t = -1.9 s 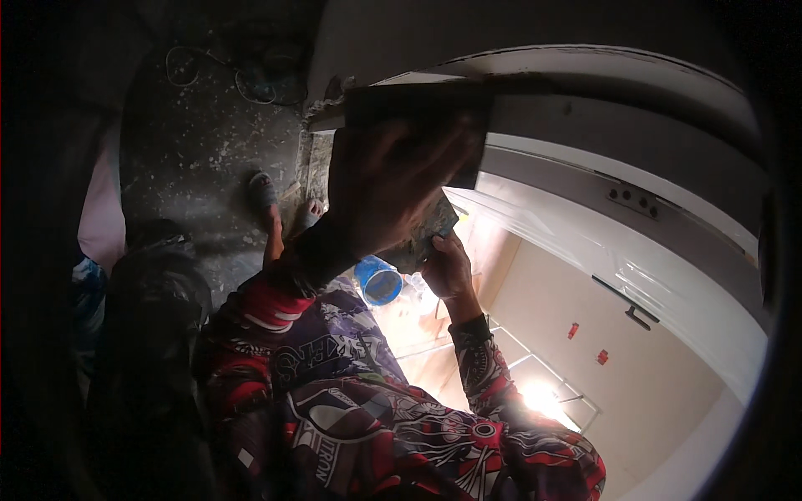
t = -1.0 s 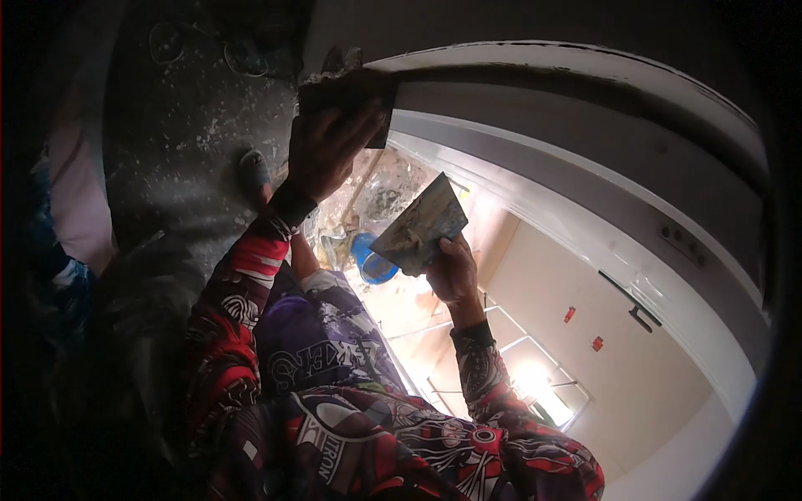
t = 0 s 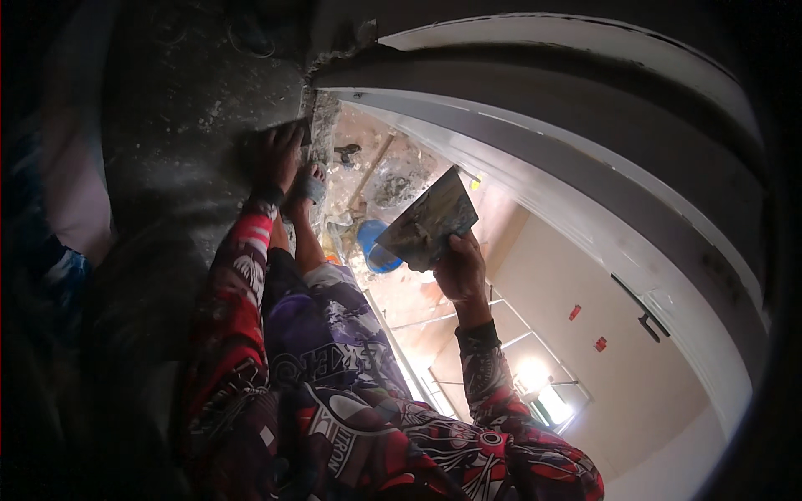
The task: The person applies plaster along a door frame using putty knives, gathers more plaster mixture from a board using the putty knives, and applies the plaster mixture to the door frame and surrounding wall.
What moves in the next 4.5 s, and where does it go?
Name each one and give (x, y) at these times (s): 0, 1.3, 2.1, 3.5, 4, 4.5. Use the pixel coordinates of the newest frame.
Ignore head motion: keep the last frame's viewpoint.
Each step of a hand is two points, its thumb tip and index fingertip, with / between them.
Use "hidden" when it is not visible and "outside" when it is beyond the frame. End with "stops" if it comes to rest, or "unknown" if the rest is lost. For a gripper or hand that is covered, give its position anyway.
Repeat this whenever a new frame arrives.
blue-stained metal putty knife: (283, 133) (360, 215) (328, 239) (698, 171) (614, 154) (657, 175)
gray plaster-smeared metal putty knife: (429, 222) (425, 200) (413, 181) (443, 213) (477, 220) (439, 226)
left hand: (291, 147)/(299, 128) (307, 227)/(350, 204) (309, 226)/(324, 203) (640, 197)/(701, 158) (542, 199)/(646, 166) (574, 226)/(664, 196)
right hand: (455, 240)/(444, 213) (462, 224)/(444, 194) (430, 190)/(416, 172) (466, 234)/(450, 202) (454, 246)/(442, 222) (454, 246)/(440, 218)

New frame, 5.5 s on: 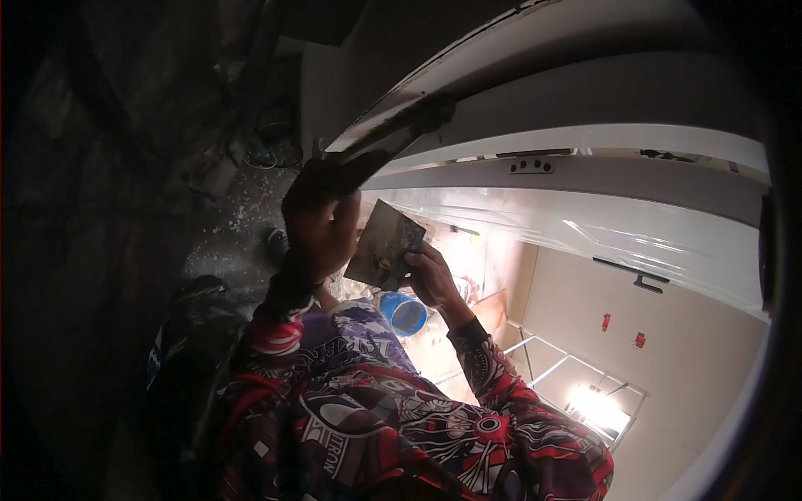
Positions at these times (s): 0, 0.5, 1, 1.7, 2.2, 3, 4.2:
blue-stained metal putty knife: (370, 160) (339, 240) (327, 240) (308, 246) (341, 266) (341, 207) (416, 144)
gray plaster-smeared metal putty knife: (385, 245) (391, 225) (403, 240) (402, 210) (389, 213) (407, 258) (412, 262)
left hand: (351, 192)/(364, 162) (321, 213)/(335, 199) (314, 218)/(323, 209) (306, 258)/(307, 240) (329, 296)/(328, 277) (326, 230)/(327, 215) (398, 191)/(414, 148)
right hand: (408, 254)/(396, 241) (401, 239)/(381, 217) (427, 251)/(412, 227) (429, 230)/(416, 210) (406, 244)/(395, 231) (422, 272)/(418, 263) (423, 261)/(421, 267)

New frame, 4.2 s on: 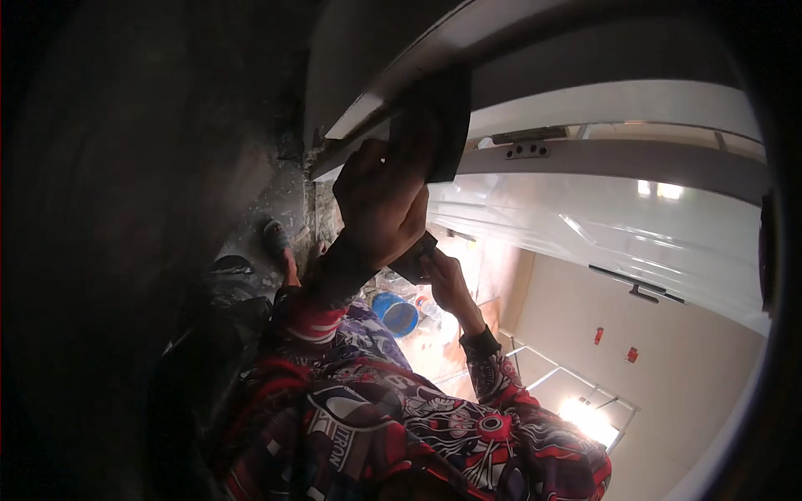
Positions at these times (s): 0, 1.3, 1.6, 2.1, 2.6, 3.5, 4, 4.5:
blue-stained metal putty knife: (432, 128) (396, 143) (384, 157) (362, 162) (344, 198) (398, 224) (362, 264) (401, 263)
gray plaster-smeared metal putty knife: (414, 257) (409, 245) (406, 243) (405, 243) (402, 240) (416, 240) (442, 245) (421, 279)
left hand: (410, 175)/(432, 129) (388, 172)/(411, 144) (371, 182)/(392, 151) (354, 190)/(373, 161) (339, 209)/(336, 201) (381, 246)/(387, 231) (353, 262)/(366, 251) (400, 235)/(419, 246)
right hand: (425, 256)/(422, 263) (424, 255)/(420, 260) (422, 255)/(419, 258) (422, 256)/(418, 260) (424, 249)/(415, 241) (438, 256)/(427, 243) (463, 265)/(451, 253) (442, 292)/(432, 278)

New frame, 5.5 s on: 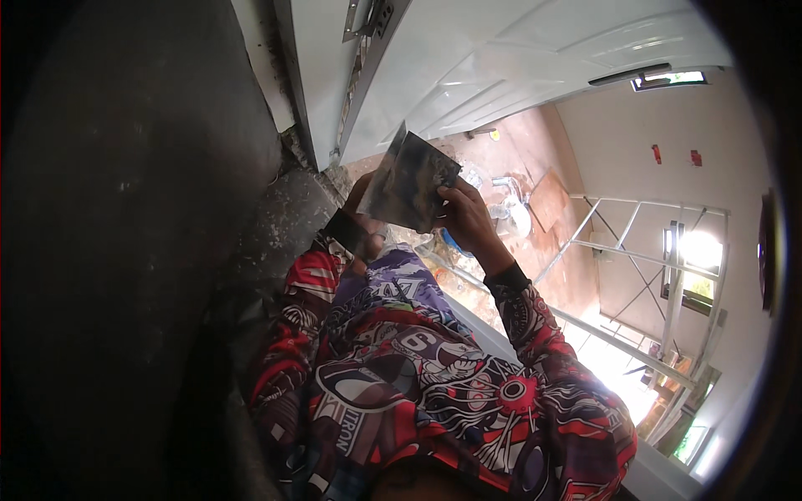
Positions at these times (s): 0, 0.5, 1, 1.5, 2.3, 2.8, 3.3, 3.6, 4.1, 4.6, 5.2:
blue-stained metal putty knife: (383, 169) (398, 184) (351, 174) (273, 160) (242, 132) (282, 81) (286, 112) (288, 132) (293, 150) (309, 153) (328, 214)
gray plaster-smeared metal putty knife: (414, 183) (479, 163) (436, 171) (443, 171) (445, 179) (439, 179) (447, 172) (446, 174) (442, 174) (450, 172) (415, 154)
left hand: (379, 178)/(397, 169) (387, 170)/(374, 172) (284, 277)/(274, 266) (242, 192)/(234, 175) (248, 172)/(229, 135) (302, 123)/(302, 68) (304, 144)/(303, 106) (305, 157)/(302, 126) (308, 169)/(307, 142) (320, 171)/(319, 148) (316, 224)/(313, 217)
right hand: (443, 190)/(430, 181) (511, 173)/(494, 156) (473, 172)/(453, 160) (473, 172)/(454, 160) (477, 184)/(459, 173) (471, 181)/(452, 170) (478, 175)/(460, 164) (475, 175)/(457, 165) (472, 174)/(454, 162) (478, 174)/(462, 162) (443, 160)/(427, 152)

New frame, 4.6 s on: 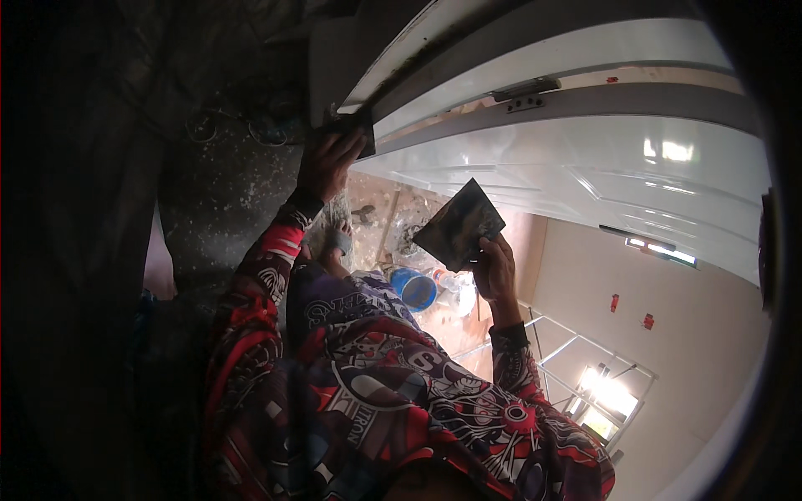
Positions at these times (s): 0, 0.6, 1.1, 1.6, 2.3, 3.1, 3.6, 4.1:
blue-stained metal putty knife: (351, 135) (341, 200) (364, 215) (376, 191) (407, 80) (404, 91) (376, 101) (394, 83)
gray plaster-smeared metal putty knife: (460, 225) (445, 195) (438, 192) (421, 224) (450, 220) stops
left hand: (348, 157)/(364, 137) (327, 202)/(325, 194) (350, 216)/(352, 217) (362, 197)/(367, 185) (396, 109)/(406, 81) (396, 122)/(409, 92) (361, 136)/(378, 108) (380, 117)/(410, 85)
right hand: (483, 240)/(474, 222) (466, 213)/(455, 199) (452, 215)/(442, 201) (430, 237)/(427, 230) (464, 232)/(455, 228) stops

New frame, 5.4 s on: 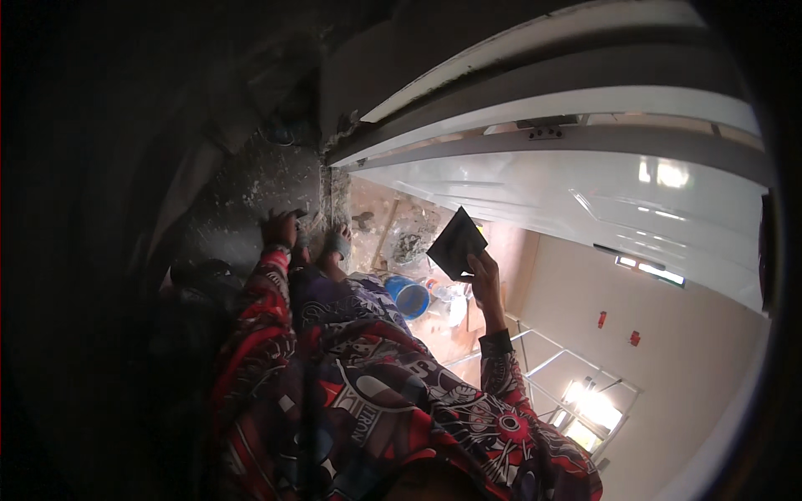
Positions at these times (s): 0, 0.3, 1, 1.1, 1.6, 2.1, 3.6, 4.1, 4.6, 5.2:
blue-stained metal putty knife: (288, 215) (264, 255) (281, 229) (287, 229) (356, 240) (372, 240) (407, 241) (402, 245) (399, 251) (413, 242)
gray plaster-smeared metal putty knife: (456, 244) (473, 291) (452, 281) (450, 296) (434, 328) (391, 302) (371, 268) (380, 270) stops
left hand: (294, 223)/(294, 212) (265, 262)/(263, 254) (275, 235)/(274, 231) (282, 235)/(281, 231) (353, 240)/(348, 234) (374, 237)/(377, 230) (409, 241)/(410, 240) (407, 237)/(411, 241) (401, 249)/(403, 247) (412, 240)/(415, 241)
right hand: (471, 254)/(464, 249) (477, 295)/(474, 291) (461, 292)/(457, 286) (458, 306)/(454, 300) (440, 336)/(437, 330) (395, 307)/(391, 310) (368, 272)/(366, 273) (381, 274)/(377, 275) (379, 277)/(376, 278) (382, 281)/(380, 278)

